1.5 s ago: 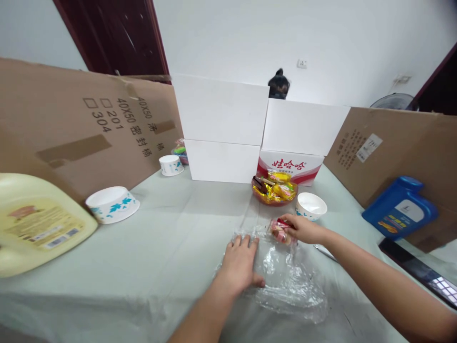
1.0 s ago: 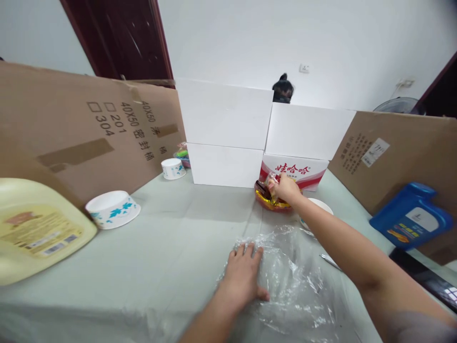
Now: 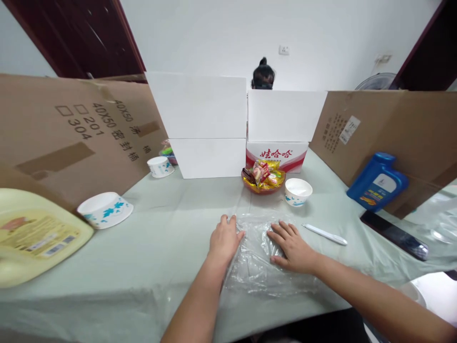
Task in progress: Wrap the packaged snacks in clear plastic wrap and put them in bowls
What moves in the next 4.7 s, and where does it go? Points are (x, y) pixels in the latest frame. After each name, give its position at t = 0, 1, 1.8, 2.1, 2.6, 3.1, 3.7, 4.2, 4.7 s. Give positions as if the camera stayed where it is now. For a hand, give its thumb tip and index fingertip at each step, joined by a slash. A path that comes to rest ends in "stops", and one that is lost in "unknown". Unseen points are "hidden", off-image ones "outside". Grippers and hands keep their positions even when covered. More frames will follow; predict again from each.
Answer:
clear plastic wrap sheet: (258, 255) (265, 255) (272, 258) (268, 245) (263, 243) stops
left hand: (241, 231)/(235, 217) (257, 261)/(253, 253) (229, 285)/(233, 282) (231, 241)/(229, 236) (229, 237)/(222, 225) (224, 233)/(222, 230) (225, 235)/(225, 232) (222, 237)/(218, 242) (221, 236)/(227, 231)
right hand: (270, 258)/(267, 233) (305, 305)/(285, 260) (325, 287)/(315, 276) (304, 240)/(301, 231) (291, 232)/(294, 216) (295, 228)/(291, 226) (293, 228)/(295, 219) (293, 231)/(292, 225) (294, 230)/(287, 225)

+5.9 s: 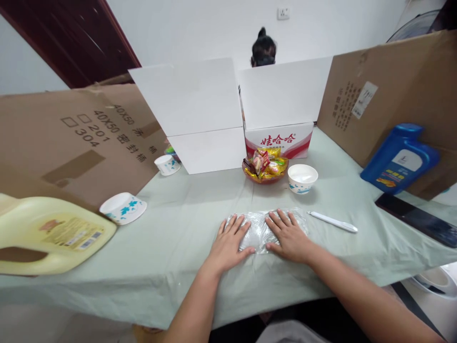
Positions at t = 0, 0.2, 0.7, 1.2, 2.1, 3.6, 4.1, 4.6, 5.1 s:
clear plastic wrap sheet: (261, 232) (262, 233) (265, 238) (266, 240) (264, 237) (277, 229) (273, 226) (274, 227) (266, 221)
left hand: (253, 249)/(251, 223) (251, 250)/(248, 223) (241, 272)/(243, 247) (225, 249)/(227, 245) (259, 263)/(253, 236) (265, 251)/(278, 253) (279, 253)/(283, 243) (276, 253)/(280, 246) (264, 238)/(267, 239)
right hand: (265, 245)/(264, 220) (273, 245)/(272, 219) (305, 270)/(293, 252) (312, 239)/(306, 236) (281, 270)/(277, 234) (272, 217)/(269, 208) (270, 214)/(272, 212) (273, 210)/(273, 207) (273, 251)/(267, 235)

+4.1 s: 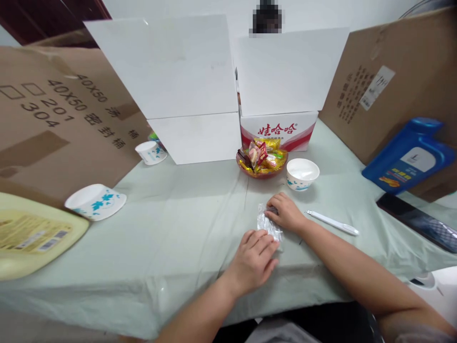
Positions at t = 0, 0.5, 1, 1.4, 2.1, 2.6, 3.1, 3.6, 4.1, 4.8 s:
clear plastic wrap sheet: (268, 227) (269, 227) (261, 222) (261, 222) (260, 218) (261, 218) (255, 213) (287, 171) hidden hidden
small paper cup with blue leaves: (302, 174) (302, 174) (302, 174) (302, 174) (302, 174) (302, 174) (302, 174) (302, 174) (310, 174) (334, 127)
left hand: (274, 258)/(279, 247) (270, 257)/(276, 250) (259, 241)/(261, 242) (255, 242)/(258, 219) (253, 236)/(262, 226) (253, 231)/(261, 220) (255, 232)/(261, 224) (257, 235)/(261, 233) stops
right hand: (266, 212)/(268, 209) (270, 209)/(269, 206) (268, 257)/(262, 237) (268, 229)/(265, 230) (264, 211)/(266, 211) (266, 209)/(264, 207) (260, 219)/(253, 212) (290, 175)/(283, 172) (310, 183)/(309, 179) (286, 165)/(285, 158)

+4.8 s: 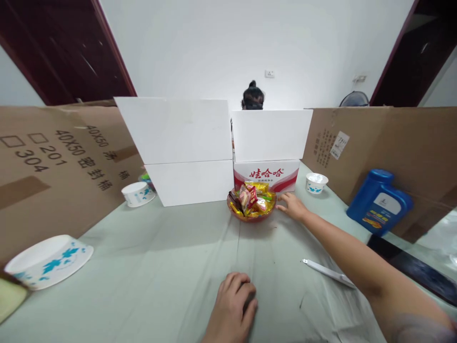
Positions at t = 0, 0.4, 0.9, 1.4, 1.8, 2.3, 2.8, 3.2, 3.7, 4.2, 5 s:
red and white snack packet: (248, 196) (260, 200) (313, 191) hidden hidden hidden hidden hidden hidden hidden hidden
amber bowl of yellow snacks: (251, 204) (265, 207) (319, 200) (318, 191) (316, 185) stops
small paper cup with blue leaves: (138, 194) (138, 194) (138, 194) (138, 194) (138, 194) (136, 193) (139, 196) (177, 263) (190, 264) (188, 267) (229, 209)
clear plastic bowl: (149, 184) (149, 184) (149, 184) (149, 184) (149, 184) (149, 184) (149, 184) (149, 184) (148, 183) (142, 194) (191, 233)
bunch of blue and brown wrapped snacks: (145, 176) (145, 176) (145, 176) (145, 176) (145, 176) (145, 176) (145, 176) (145, 176) (144, 174) (138, 185) (189, 216)
left hand: (251, 301)/(255, 297) (251, 298)/(255, 297) (252, 303)/(257, 296) (259, 306)/(259, 295) (250, 309)/(252, 294) (135, 203)/(140, 196) (136, 198)/(133, 198) (153, 250)/(157, 250) (157, 190)/(154, 185) (141, 208)/(140, 205) (180, 243)/(178, 245)
right hand: (277, 207)/(276, 200) (283, 219)/(287, 213) (326, 213)/(333, 213) unknown

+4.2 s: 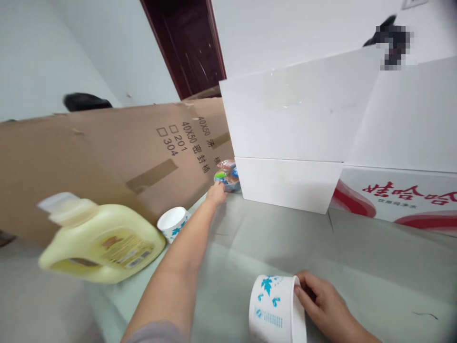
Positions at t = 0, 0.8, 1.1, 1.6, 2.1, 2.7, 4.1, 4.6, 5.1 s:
small paper cup with blue leaves: (276, 308) (329, 239) (401, 243) outside stops
clear plastic bowl: (229, 181) (276, 251) (321, 282) (318, 279) (300, 271) (277, 257) (357, 226) (364, 228) (364, 228)
bunch of blue and brown wrapped snacks: (227, 172) (275, 230) (328, 262) (325, 260) (295, 258) (258, 240) (262, 243) (263, 240) (266, 249)
pink snack packets: hidden hidden hidden hidden hidden hidden (298, 251) (295, 248) outside
clear plastic wrap sheet: hidden hidden hidden hidden hidden hidden (298, 248) (295, 245) outside
left hand: (227, 193)/(227, 190) (263, 257)/(261, 258) (300, 288)/(297, 285) (287, 274)/(288, 261) (314, 303)/(264, 234) (263, 262)/(232, 235) (270, 263)/(243, 236) (268, 258)/(249, 236) (291, 280)/(284, 258)
right hand: (295, 286)/(294, 294) (355, 246)/(345, 243) (422, 245)/(425, 242) (356, 247)/(357, 249) (314, 245)/(330, 248) (277, 234)/(284, 236) (401, 236)/(400, 246) (297, 272)/(300, 233) outside/(385, 332)

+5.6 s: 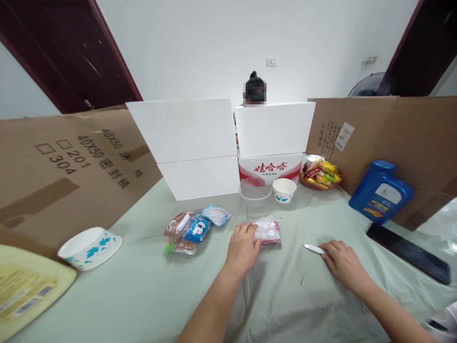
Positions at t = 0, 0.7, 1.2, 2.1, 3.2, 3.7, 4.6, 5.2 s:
pink snack packets: (267, 232) (266, 229) (265, 229) (263, 231) (267, 199) (244, 190) stops
clear plastic wrap sheet: (267, 229) (265, 228) (264, 228) (265, 252) (267, 250) (262, 251) (260, 269) (268, 257)
white pen-shaped cutter: (323, 252) (302, 224) (309, 224) stops
left hand: (257, 239)/(259, 227) (244, 237)/(247, 234) (250, 235)/(248, 222) (249, 246)/(246, 228) (250, 278)/(257, 244) (255, 271)/(254, 249) (238, 245)/(237, 235) (252, 321)/(260, 279)
right hand: (324, 251)/(319, 249) (299, 223)/(293, 222) (277, 227)/(275, 227) (276, 240)/(271, 226) (272, 202)/(274, 201) (264, 194)/(267, 195) (278, 249)/(275, 231) (325, 288)/(315, 285)

